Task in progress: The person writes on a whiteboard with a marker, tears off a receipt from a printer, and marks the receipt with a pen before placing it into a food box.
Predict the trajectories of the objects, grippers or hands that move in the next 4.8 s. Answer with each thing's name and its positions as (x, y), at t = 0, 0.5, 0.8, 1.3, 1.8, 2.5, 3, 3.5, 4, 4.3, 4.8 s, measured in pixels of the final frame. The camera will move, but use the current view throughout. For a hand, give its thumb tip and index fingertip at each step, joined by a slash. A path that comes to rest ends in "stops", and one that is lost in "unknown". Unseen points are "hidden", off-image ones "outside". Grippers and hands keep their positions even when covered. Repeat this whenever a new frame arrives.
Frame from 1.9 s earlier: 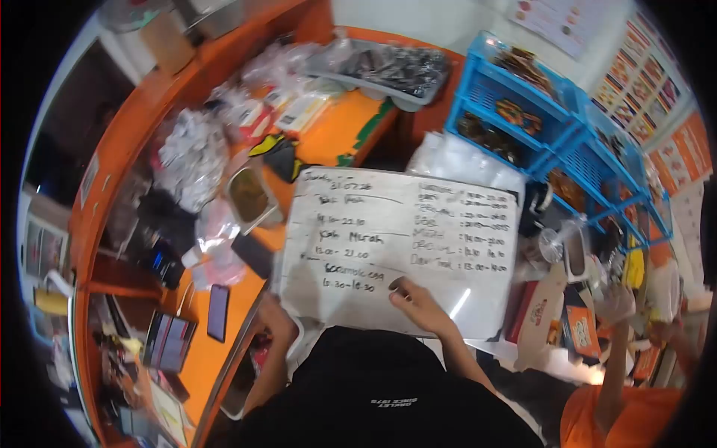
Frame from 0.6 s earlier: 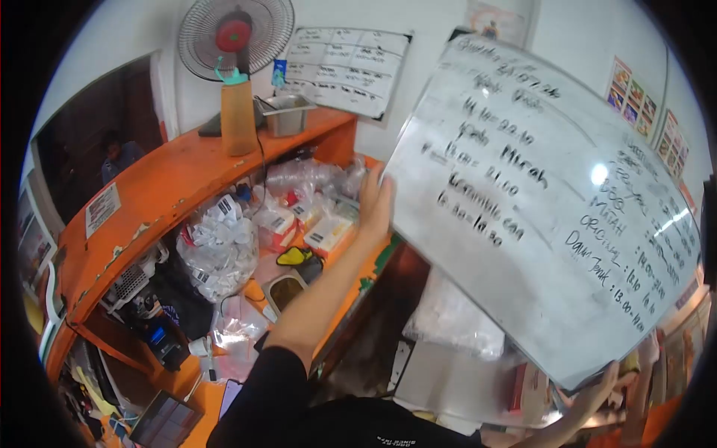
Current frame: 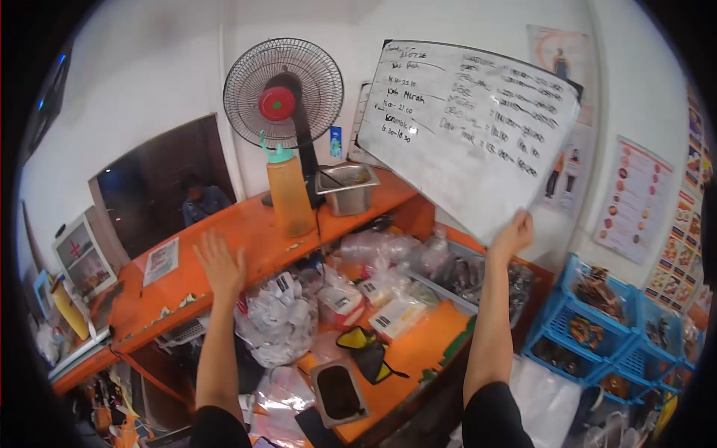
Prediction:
whiteboard with handwritten time list: (470, 129) (406, 126) (414, 130) stops
white paper receipt: hidden hidden hidden hidden hidden hidden outside outside outside outside (257, 353)
left hand: (238, 247)/(218, 231) (243, 251)/(222, 233) (245, 251)/(223, 233) (240, 253)/(225, 240) outside outside outside outside outside outside (267, 367)/(270, 361)
right hand: (522, 209)/(515, 211) (447, 152)/(450, 153) (456, 152)/(474, 149) (497, 259)/(466, 256) outside unknown

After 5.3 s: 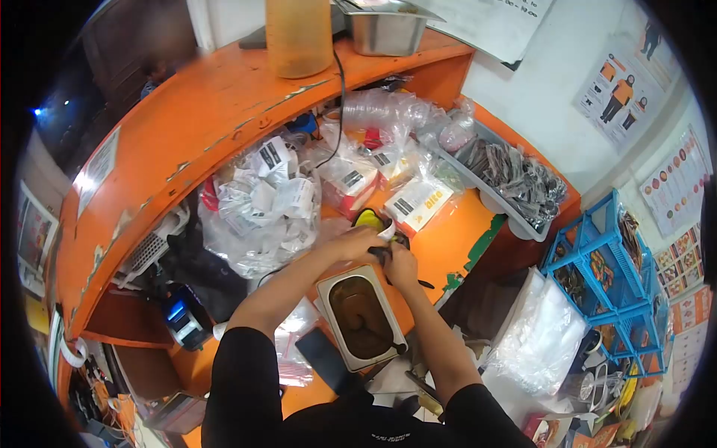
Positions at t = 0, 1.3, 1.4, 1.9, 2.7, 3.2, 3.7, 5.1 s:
white paper receipt: (387, 233) (386, 234) (387, 231) (487, 308) (508, 415) stops
yellow and grey cloth: (379, 233) (385, 257) (385, 256) (419, 299) stops
left hand: (378, 254)/(387, 244) (379, 252)/(387, 246) (378, 250)/(385, 245) (472, 317)/(508, 298) (500, 425)/(515, 409) (505, 421)/(516, 406) (505, 420)/(515, 404) (496, 426)/(517, 405)
right hand: (384, 250)/(391, 249) (407, 297)/(411, 299) (439, 316)/(435, 315) (528, 399)/(510, 403) (569, 441)/(569, 441) (592, 374)/(590, 373) (611, 366)/(613, 365) (512, 417)/(512, 421)

